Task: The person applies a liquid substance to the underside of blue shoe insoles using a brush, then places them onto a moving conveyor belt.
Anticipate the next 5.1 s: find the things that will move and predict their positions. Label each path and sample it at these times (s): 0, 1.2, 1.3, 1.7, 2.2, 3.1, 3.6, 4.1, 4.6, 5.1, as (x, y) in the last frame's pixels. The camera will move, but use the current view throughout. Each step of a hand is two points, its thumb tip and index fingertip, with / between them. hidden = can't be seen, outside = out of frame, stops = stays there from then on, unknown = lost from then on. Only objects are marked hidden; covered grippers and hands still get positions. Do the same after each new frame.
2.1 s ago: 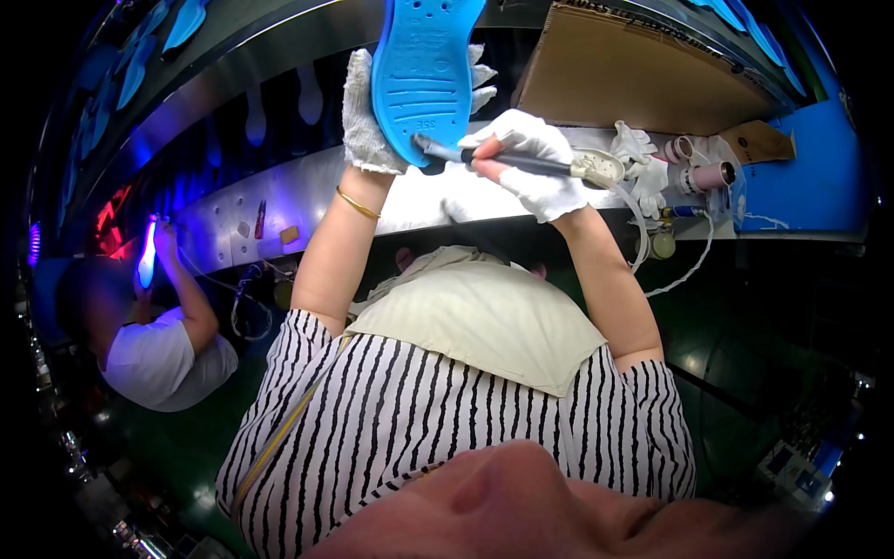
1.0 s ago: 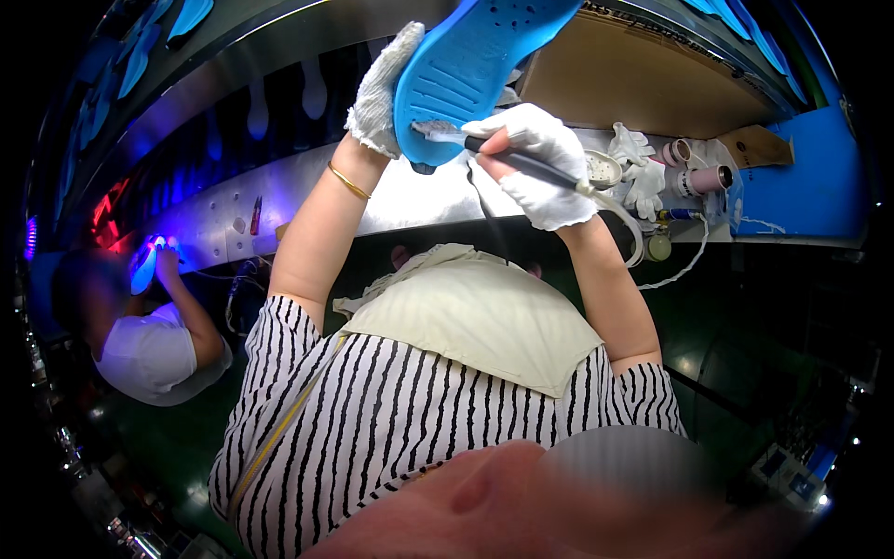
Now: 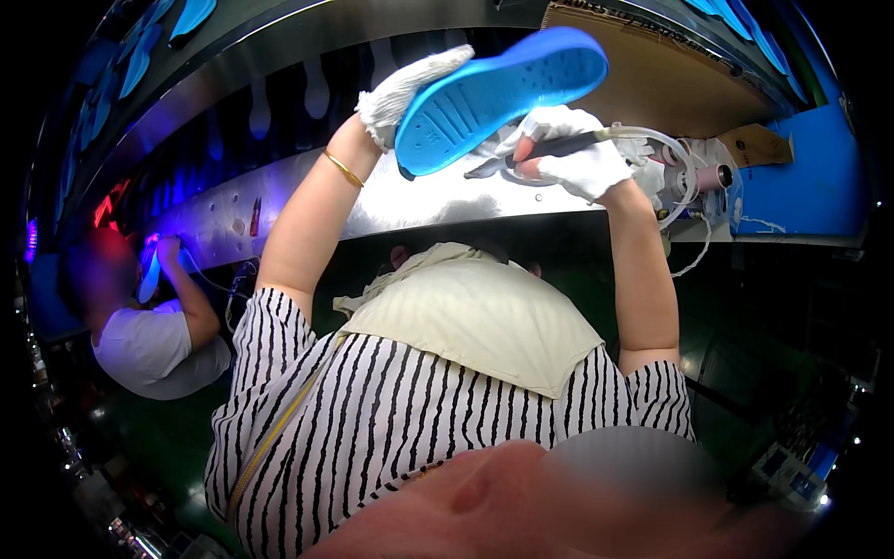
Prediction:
black-handled glue brush with hose: (545, 148) (529, 121) (563, 90) (537, 126) (510, 150) (539, 158) (522, 177) (549, 133) (533, 122) (546, 109)
blue shoe insole: (496, 94) (463, 107) (471, 116) (459, 107) (468, 111) (453, 102) (471, 103) outside outside hidden
blue shoe insole: hidden hidden hidden hidden hidden hidden hidden hidden (218, 6) (199, 117)
left hand: (461, 49)/(482, 80) (403, 97)/(465, 94) (412, 100)/(478, 104) (406, 88)/(458, 94) (404, 94)/(474, 100) (405, 80)/(445, 84) (455, 81)/(467, 72) outside (220, 19)/(215, 9) (64, 129)/(91, 120)
right hand: (520, 169)/(522, 155) (509, 118)/(515, 109) (541, 73)/(545, 71) (514, 134)/(519, 121) (491, 159)/(494, 147) (526, 170)/(540, 148) (511, 199)/(516, 177) (540, 143)/(551, 125) (514, 133)/(527, 112) (533, 110)/(548, 95)

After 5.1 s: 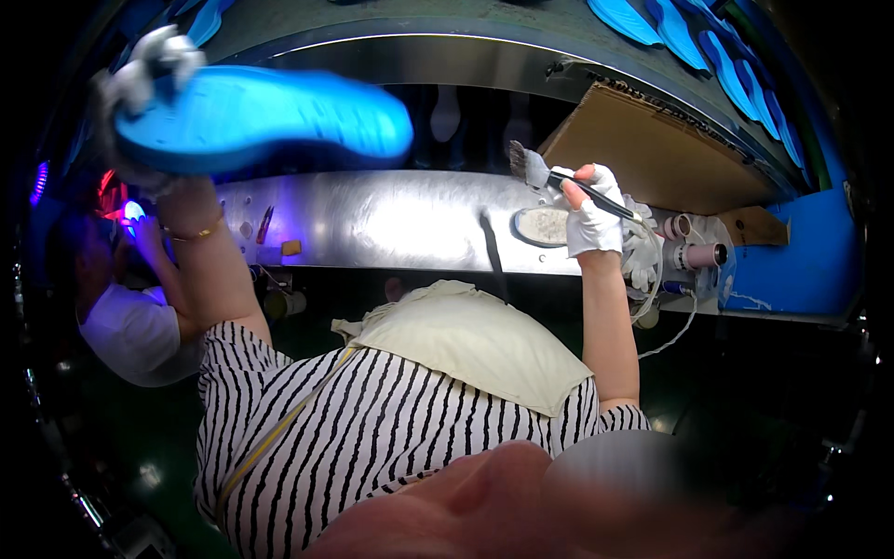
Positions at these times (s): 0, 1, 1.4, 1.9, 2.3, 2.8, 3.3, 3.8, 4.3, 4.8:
black-handled glue brush with hose: (576, 186) (512, 229) (531, 254) (505, 256) (527, 225) (512, 239) (520, 223) (560, 202) (525, 227) (506, 246)
blue shoe insole: (263, 117) (478, 206) (473, 225) (443, 155) (446, 128) (499, 153) (480, 167) (408, 129) (490, 212) (463, 171)
left hand: (119, 74)/(154, 78) (426, 130)/(500, 143) (426, 168)/(486, 180) (371, 145)/(486, 130) (347, 140)/(490, 104) (484, 127)/(507, 128) (509, 128)/(498, 132) (376, 80)/(441, 88) (449, 156)/(508, 165) (419, 129)/(486, 133)
right hand: (565, 185)/(580, 173) (488, 220)/(502, 206) (505, 256)/(520, 241) (485, 265)/(493, 253) (509, 237)/(517, 226) (493, 250)/(493, 242) (511, 238)/(509, 231) (542, 201)/(555, 188) (508, 215)/(519, 202) (487, 239)/(496, 216)

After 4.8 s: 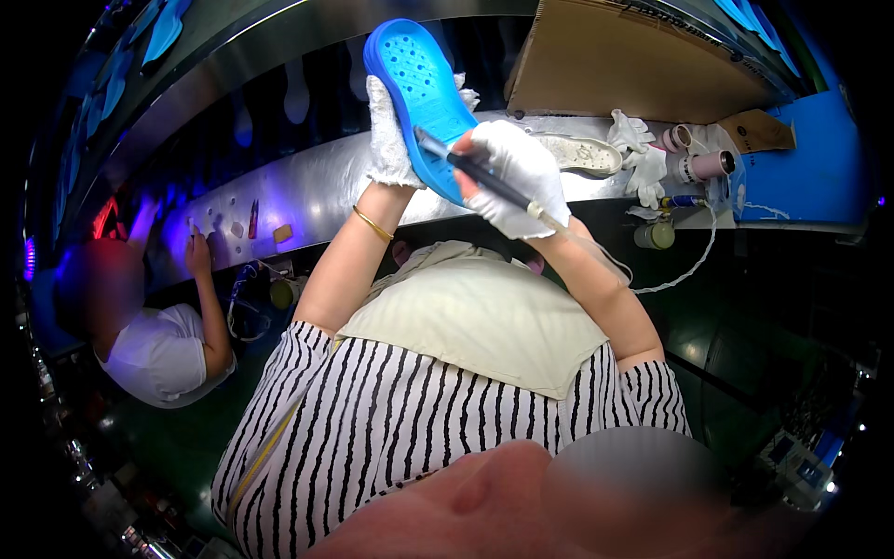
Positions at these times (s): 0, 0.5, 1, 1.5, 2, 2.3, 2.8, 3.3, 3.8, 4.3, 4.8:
black-handled glue brush with hose: (483, 176) (510, 150) (515, 148) (495, 161) (496, 153) (484, 162) (522, 149) (514, 155) (490, 128) (506, 84) (528, 99)
blue shoe insole: (423, 112) (414, 106) (426, 62) (421, 54) (435, 59) (482, 70) (497, 108) (454, 69) (457, 76) (455, 84) outside
left hand: (364, 81)/(440, 68) (334, 78)/(431, 57) (342, 76)/(440, 38) (341, 58)/(432, 33) (358, 36)/(441, 35) (422, 35)/(457, 57) (460, 56)/(480, 82) (384, 61)/(474, 57) (397, 75)/(469, 66) (397, 75)/(461, 73) outside
right hand: (461, 174)/(463, 146) (488, 154)/(492, 141) (488, 156)/(496, 141) (473, 165)/(477, 159) (482, 166)/(482, 158) (471, 179)/(466, 169) (507, 165)/(500, 159) (485, 160)/(485, 147) (472, 125)/(474, 116) (492, 87)/(493, 75) (499, 106)/(509, 83)

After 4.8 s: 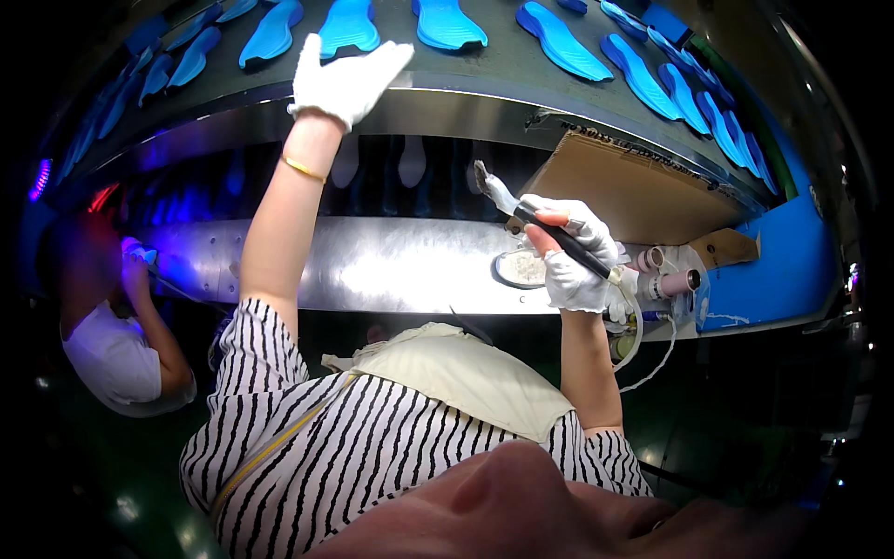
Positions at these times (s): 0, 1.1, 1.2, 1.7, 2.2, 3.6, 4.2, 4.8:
black-handled glue brush with hose: (548, 229) (529, 247) (516, 245) (507, 250) (488, 309) (498, 278) (491, 267) (543, 240)
blue shoe insole: (271, 35) (419, 283) (439, 274) (461, 264) (447, 270) (471, 191) (454, 207) (403, 187)
left hand: (326, 37)/(386, 37) (354, 164)/(432, 164) (376, 186)/(453, 192) (408, 195)/(465, 200) (399, 198)/(456, 206) (425, 194)/(479, 169) (478, 170)/(468, 180) (357, 137)/(427, 148)
right hand: (525, 230)/(538, 215) (504, 249)/(527, 228) (496, 249)/(515, 231) (476, 248)/(490, 234) (471, 303)/(482, 296) (482, 293)/(482, 282) (476, 280)/(477, 270) (522, 244)/(531, 233)

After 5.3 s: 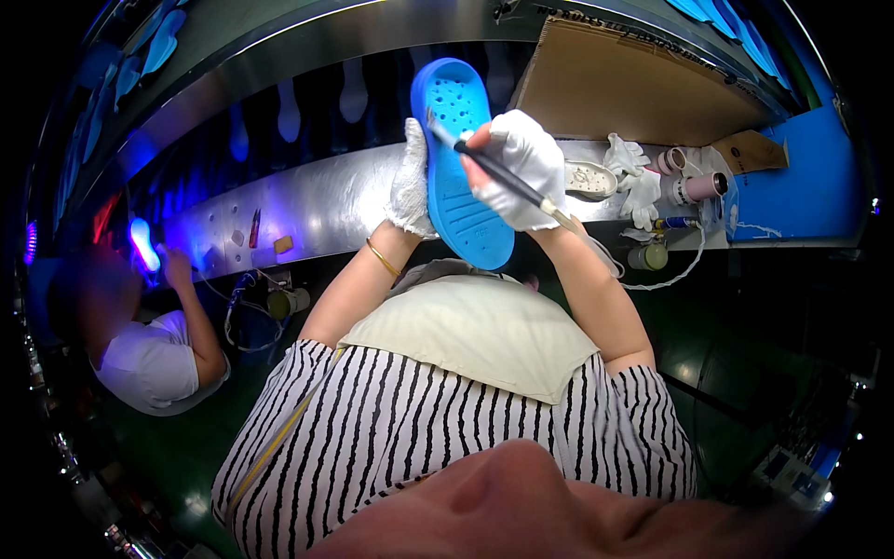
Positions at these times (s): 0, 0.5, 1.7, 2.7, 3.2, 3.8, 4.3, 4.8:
black-handled glue brush with hose: (492, 168) (471, 186) (482, 180) (472, 175) (507, 160) (519, 154) (535, 75) (527, 119)
blue shoe insole: (460, 165) (424, 131) (401, 76) (462, 89) (477, 132) (460, 97) (459, 113) outside
left hand: (408, 122)/(463, 119) (362, 98)/(439, 86) (330, 88)/(412, 53) (406, 52)/(443, 75) (458, 83)/(466, 110) (397, 79)/(475, 82) (402, 96)/(471, 99) (216, 13)/outside
right hand: (471, 147)/(482, 139) (459, 189)/(460, 174) (460, 185)/(464, 172) (458, 187)/(452, 179) (486, 180)/(482, 172) (480, 166)/(483, 158) (511, 74)/(518, 61) (500, 128)/(509, 106)

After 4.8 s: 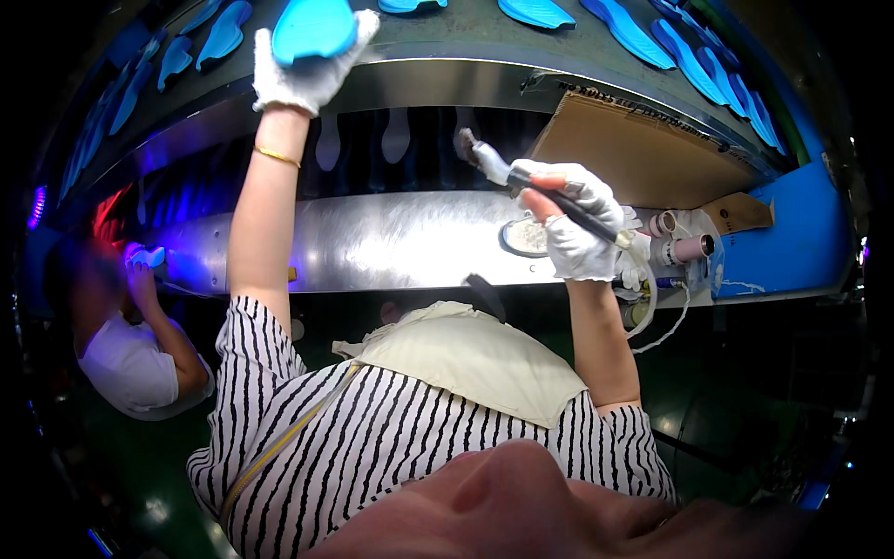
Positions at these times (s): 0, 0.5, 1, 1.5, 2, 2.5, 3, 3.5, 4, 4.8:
black-handled glue brush with hose: (548, 194) (550, 212) (543, 205) (527, 210) (512, 223) (487, 243) (502, 251) (476, 256) (489, 246) (496, 229)
blue shoe insole: hidden (233, 24) (221, 79) (424, 245) (468, 231) (447, 235) (450, 214) (382, 163) (434, 159) (445, 181)
left hand: (271, 31)/(350, 11) (232, 45)/(225, 31) (128, 95)/(149, 75) (356, 165)/(440, 167) (403, 170)/(463, 162) (400, 162)/(461, 171) (397, 191)/(458, 190) (305, 181)/(422, 116) (352, 179)/(448, 122) (463, 123)/(471, 125)
right hand: (523, 199)/(534, 181) (523, 209)/(528, 193) (519, 207)/(527, 191) (509, 211)/(525, 196) (477, 210)/(492, 197) (469, 241)/(477, 231) (490, 255)/(495, 247) (459, 260)/(462, 250) (475, 266)/(478, 253) (480, 246)/(479, 239)

